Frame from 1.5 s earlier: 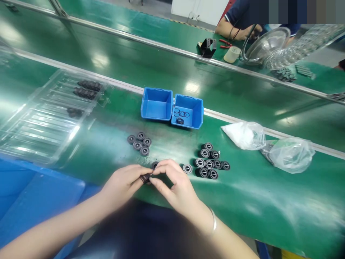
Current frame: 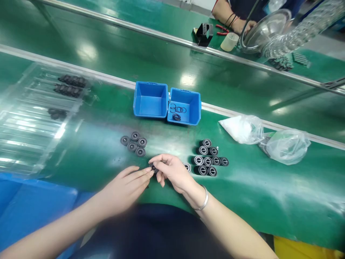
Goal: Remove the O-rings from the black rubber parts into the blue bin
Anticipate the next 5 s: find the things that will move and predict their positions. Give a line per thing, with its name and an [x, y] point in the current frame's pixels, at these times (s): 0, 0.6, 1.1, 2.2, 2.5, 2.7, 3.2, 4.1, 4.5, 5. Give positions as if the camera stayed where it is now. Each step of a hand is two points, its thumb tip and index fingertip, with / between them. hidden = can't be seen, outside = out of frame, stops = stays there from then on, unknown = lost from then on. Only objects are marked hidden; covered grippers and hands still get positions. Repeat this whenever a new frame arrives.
black round rubber part: [155, 168] [154, 167] [155, 168] [153, 153] [150, 149] stops
black round rubber part: [187, 168] [187, 168] [187, 168] [186, 169] [185, 170] [168, 173] [157, 168] [156, 166] stops
left hand: [143, 187]/[151, 183] [142, 190]/[151, 185] [144, 190]/[153, 185] [145, 175]/[151, 172] [145, 179]/[153, 176] [147, 180]/[156, 179] [147, 181]/[158, 180] [143, 185]/[153, 179] [145, 184]/[154, 179] [148, 186]/[156, 183]
right hand: [152, 162]/[150, 163] [157, 167]/[150, 160] [157, 160]/[148, 162] [171, 177]/[169, 164] [182, 178]/[182, 165] [170, 180]/[166, 168] [161, 181]/[162, 185] [156, 161]/[158, 162] [154, 159]/[155, 160] [162, 164]/[154, 159]

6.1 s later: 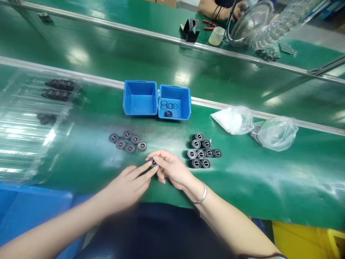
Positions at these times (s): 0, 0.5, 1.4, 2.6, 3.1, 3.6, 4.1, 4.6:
black round rubber part: [154, 163] [154, 164] [137, 150] stops
black round rubber part: [192, 154] [192, 154] [191, 154] [154, 162] stops
left hand: [145, 184]/[151, 181] [146, 187]/[153, 181] [140, 180]/[145, 180] [137, 176]/[146, 173] [143, 181]/[154, 176] [145, 181]/[153, 178] [146, 182]/[152, 180] [143, 181]/[150, 182]
right hand: [153, 156]/[149, 158] [155, 155]/[150, 158] [186, 165]/[190, 150] [156, 159]/[159, 164] [151, 159]/[152, 157] [159, 157]/[152, 154] [158, 158]/[150, 154] [153, 155]/[150, 154]

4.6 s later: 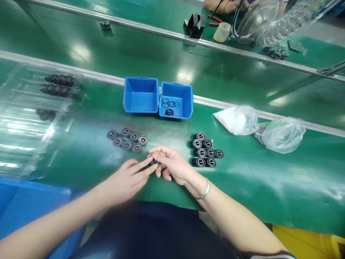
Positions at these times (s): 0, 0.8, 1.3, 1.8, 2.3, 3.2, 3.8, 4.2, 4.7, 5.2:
black round rubber part: [154, 160] [155, 160] [153, 159] [145, 147] stops
black round rubber part: [197, 143] [197, 143] [197, 143] [191, 147] [156, 163] [156, 160] stops
left hand: [142, 180]/[148, 181] [145, 183]/[152, 179] [143, 179]/[150, 175] [142, 177]/[149, 177] [146, 175]/[155, 172] [143, 180]/[156, 176] [144, 180]/[156, 175] [145, 181]/[155, 177] [146, 182]/[152, 178] [145, 180]/[154, 175]
right hand: [152, 154]/[150, 153] [155, 155]/[153, 155] [154, 155]/[152, 152] [190, 153]/[189, 148] [155, 178]/[156, 178] [158, 157]/[162, 162] [153, 155]/[154, 156] [161, 161]/[155, 153] [157, 154]/[154, 154] [157, 154]/[153, 154]

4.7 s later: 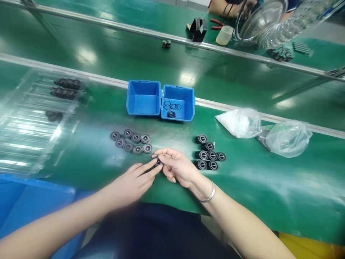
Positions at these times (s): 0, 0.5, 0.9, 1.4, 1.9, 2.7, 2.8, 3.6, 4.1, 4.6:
black round rubber part: [147, 148] [147, 148] [147, 148] [147, 148] [147, 148] [151, 148] [152, 147] [147, 136] [151, 148] [149, 146]
black round rubber part: [158, 161] [157, 161] [159, 160] [158, 162] [146, 161] [138, 158] [137, 158] [135, 155] stops
left hand: [148, 183]/[154, 179] [146, 181]/[155, 177] [149, 182]/[158, 177] [149, 183]/[154, 180] [138, 185]/[144, 181] [131, 182]/[137, 179] [129, 183]/[137, 180] [126, 156]/[133, 154] [135, 186]/[141, 184] [139, 183]/[146, 177]
right hand: [158, 155]/[155, 155] [158, 156]/[154, 155] [159, 156]/[155, 157] [159, 156]/[155, 157] [152, 150]/[154, 145] [145, 151]/[148, 145] [145, 150]/[149, 143] [136, 139]/[135, 134] [156, 145]/[154, 134] [192, 170]/[193, 158]

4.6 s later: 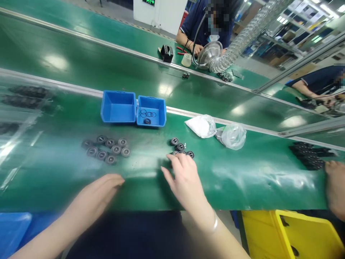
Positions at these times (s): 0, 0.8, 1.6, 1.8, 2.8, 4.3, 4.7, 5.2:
black round rubber part: [174, 163] [174, 163] [134, 167] [134, 167] [136, 168] [137, 167] stops
bunch of black O-rings: hidden [129, 183] [117, 177] [122, 184] hidden hidden hidden hidden
left hand: [114, 189]/[122, 183] [129, 179]/[137, 176] [112, 175]/[122, 171] [118, 184]/[128, 178] [122, 187]/[132, 182] [129, 192]/[136, 186] [127, 190]/[135, 185] [126, 190]/[137, 184]
right hand: [165, 168]/[166, 157] [138, 177]/[140, 180] [136, 163]/[139, 167] [136, 163]/[140, 167] [134, 161]/[131, 163] [137, 160]/[132, 161] [138, 161]/[134, 163] [138, 162]/[134, 164]

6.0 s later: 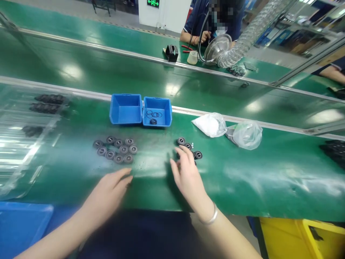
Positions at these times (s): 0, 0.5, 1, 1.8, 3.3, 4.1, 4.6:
black round rubber part: [163, 161] [150, 167] [149, 167] [151, 167] [149, 166] [146, 161] [136, 148]
left hand: [124, 182]/[133, 179] [140, 178]/[147, 176] [134, 178]/[141, 175] [139, 185]/[149, 180] [138, 190]/[147, 184] [139, 185]/[146, 181] [135, 178]/[143, 175]
right hand: [173, 161]/[172, 149] [148, 182]/[149, 179] [152, 163]/[156, 169] [147, 162]/[147, 162] [151, 163]/[147, 162] [153, 159]/[151, 155] [167, 148]/[172, 138]

